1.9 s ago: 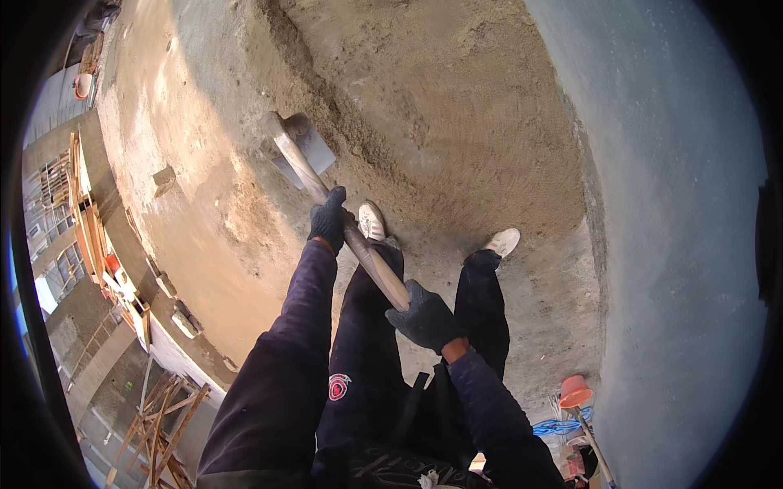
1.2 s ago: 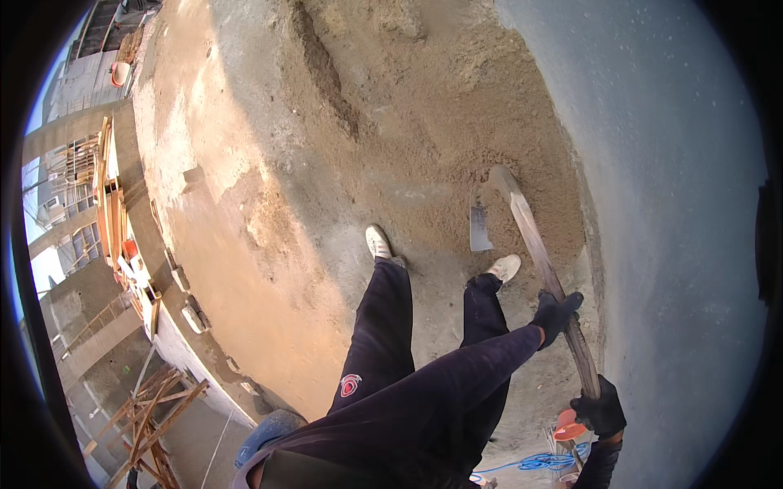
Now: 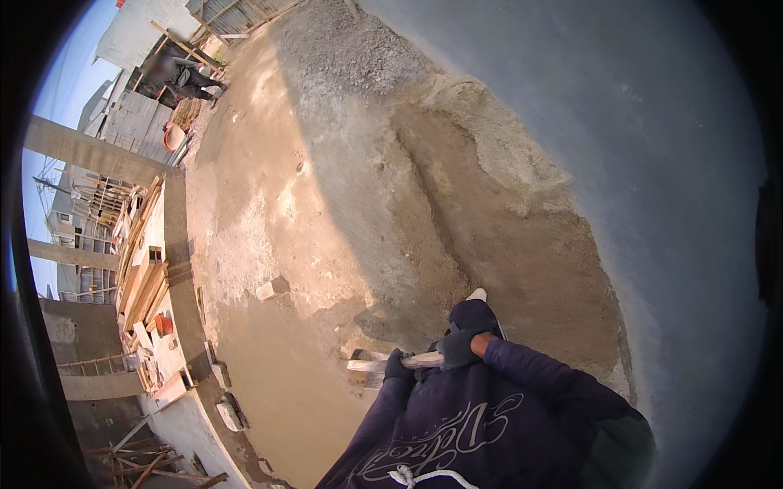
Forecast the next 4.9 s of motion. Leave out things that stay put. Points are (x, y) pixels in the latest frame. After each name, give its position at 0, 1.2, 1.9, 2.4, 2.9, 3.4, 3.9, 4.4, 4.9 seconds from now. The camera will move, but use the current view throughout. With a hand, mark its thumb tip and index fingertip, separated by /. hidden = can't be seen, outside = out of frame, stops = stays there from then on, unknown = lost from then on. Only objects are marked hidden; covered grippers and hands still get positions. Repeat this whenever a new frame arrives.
wooden-handled hoe with metal blade: (387, 366) (393, 104) (397, 114) (432, 161) (457, 218) (488, 267) (487, 268) (503, 287) (580, 361)
left hand: (412, 355)/(410, 355) (393, 146)/(394, 150) (397, 227)/(383, 227) (443, 170)/(435, 179) (468, 234)/(460, 238) (496, 283)/(488, 288) (496, 275)/(489, 280) (499, 285)/(492, 289) (588, 357)/(587, 362)
right hand: (444, 365)/(447, 356) (402, 130)/(407, 130) (412, 140)/(419, 142) (443, 203)/(450, 205) (471, 275)/(477, 273) (505, 325)/(511, 324) (490, 326)/(499, 324) (528, 355)/(530, 352) (619, 430)/(623, 423)

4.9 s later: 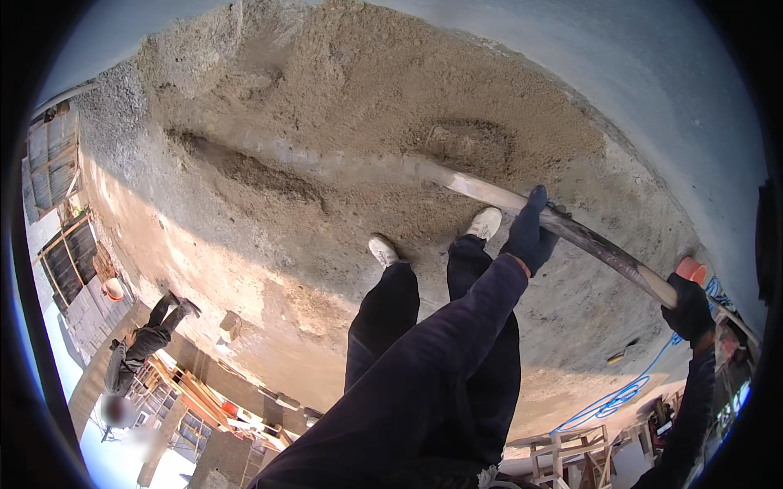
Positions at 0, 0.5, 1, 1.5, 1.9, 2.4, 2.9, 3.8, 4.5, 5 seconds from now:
wooden-handled hoe with metal blade: (519, 205) (371, 253) (528, 211) (490, 234) (283, 297) (221, 257) (162, 198) (175, 180) (241, 193) (321, 157)
left hand: (530, 190)/(535, 198) (380, 232)/(388, 238) (516, 188)/(518, 192) (519, 241)/(519, 247) (301, 286)/(309, 292) (243, 271)/(254, 276) (176, 215)/(188, 218) (192, 176)/(198, 184) (273, 194)/(274, 202) (308, 156)/(327, 159)
right hand: (660, 305)/(664, 291) (492, 366)/(505, 343) (635, 267)/(639, 249) (595, 388)/(607, 368) (361, 407)/(378, 392) (270, 365)/(285, 348) (171, 286)/(179, 276) (173, 226)/(180, 220) (252, 253)/(267, 245) (452, 385)/(486, 327)

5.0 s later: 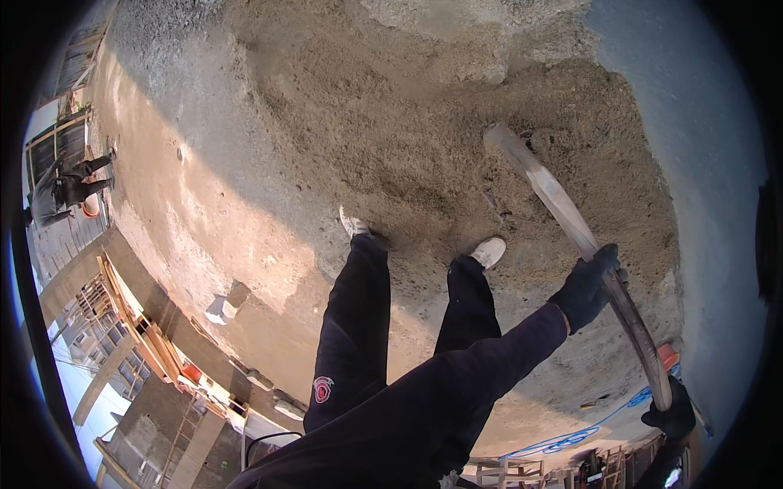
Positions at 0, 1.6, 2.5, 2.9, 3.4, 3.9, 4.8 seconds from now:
wooden-handled hoe with metal blade: (573, 227) (411, 259) (609, 278) (368, 278) (481, 288) (632, 295) (522, 314)
left hand: (601, 243)/(604, 250) (436, 261)/(426, 261) (635, 309)/(620, 300) (390, 272)/(374, 273) (492, 269)/(490, 274) (656, 331)/(643, 326) (526, 297)/(525, 299)
right hand: (640, 415)/(657, 386) (442, 361)/(457, 352) (638, 421)/(646, 400) (405, 354)/(412, 345) (550, 361)/(556, 350) (659, 430)/(668, 406) (589, 370)/(593, 355)

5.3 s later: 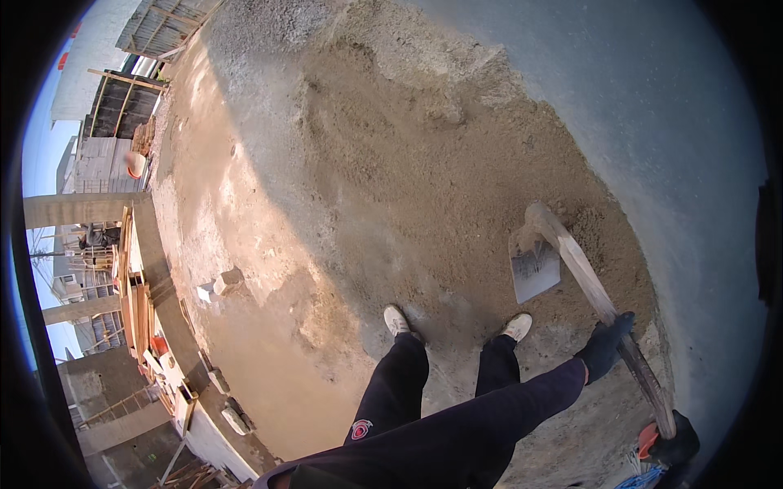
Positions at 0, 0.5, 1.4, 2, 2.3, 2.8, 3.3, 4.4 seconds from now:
wooden-handled hoe with metal blade: (592, 291) (279, 315) (249, 165) (278, 67) (293, 71) (334, 118) (379, 169) (514, 187)
left hand: (620, 314)/(620, 323) (316, 305)/(322, 311) (275, 164)/(283, 172) (296, 77)/(288, 84) (310, 81)/(300, 86) (353, 136)/(339, 142) (401, 197)/(387, 203) (526, 181)/(531, 191)
right hand: (645, 444)/(655, 430) (346, 416)/(358, 389) (258, 212)/(284, 203) (260, 99)/(270, 100) (280, 95)/(286, 96) (315, 156)/(323, 157) (355, 233)/(365, 232) (638, 319)/(646, 295)

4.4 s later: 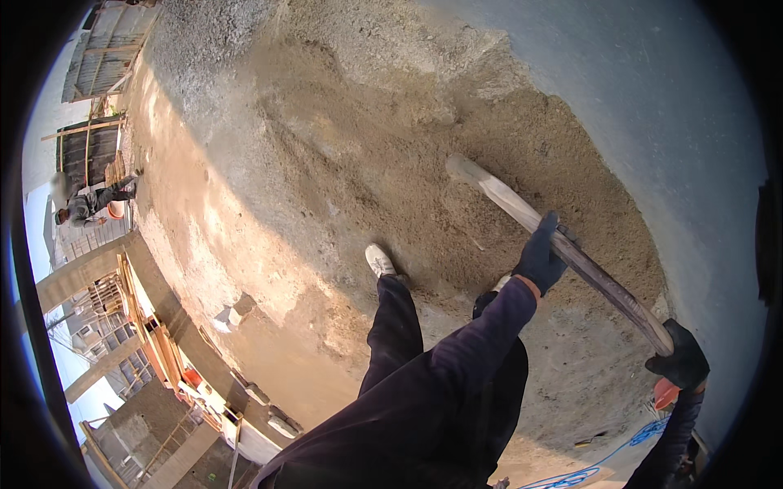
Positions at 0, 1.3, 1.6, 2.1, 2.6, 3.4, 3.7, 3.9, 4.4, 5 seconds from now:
wooden-handled hoe with metal blade: (533, 224) (427, 230) (521, 252) (388, 240) (395, 260) (500, 274) (328, 253) (292, 244) (259, 183) (243, 114)
left hand: (546, 214)/(551, 221) (450, 232)/(450, 240) (561, 259)/(566, 269) (416, 256)/(416, 264) (419, 268)/(416, 275) (545, 323)/(551, 325) (354, 266)/(363, 270) (313, 256)/(322, 261) (282, 195)/(286, 205) (263, 126)/(264, 128)
right hand: (646, 367)/(656, 341) (476, 315)/(485, 310) (626, 378)/(637, 355) (429, 373)/(442, 358) (434, 343)/(442, 336) (593, 436)/(601, 416) (392, 391)/(403, 380) (309, 356)/(321, 346) (245, 267)/(253, 264) (232, 160)/(239, 160)

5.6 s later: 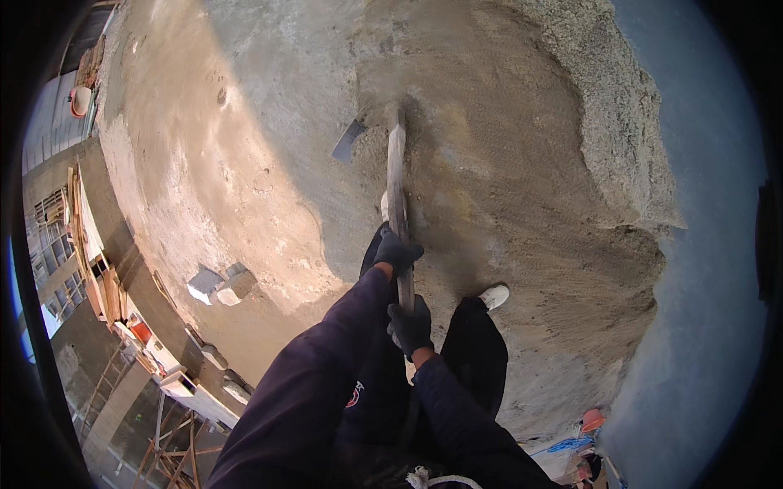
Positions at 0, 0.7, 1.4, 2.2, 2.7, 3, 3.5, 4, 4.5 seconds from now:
wooden-handled hoe with metal blade: (396, 202) (558, 305) (352, 211) (568, 314) (556, 296) (420, 145) (469, 206) (567, 313) (588, 336)
left hand: (421, 247)/(392, 234) (579, 352)/(570, 348) (370, 217)/(354, 215) (580, 311)/(576, 315) (576, 323)/(568, 324) (432, 160)/(413, 160) (478, 231)/(446, 213) (567, 289)/(559, 292) (606, 362)/(603, 363)
right hand: (392, 307)/(400, 304) (563, 431)/(576, 423) (363, 300)/(373, 296) (589, 403)/(595, 393) (550, 429)/(553, 417) (415, 270)/(419, 265) (481, 314)/(482, 310) (576, 397)/(584, 387) (570, 457)/(579, 448)

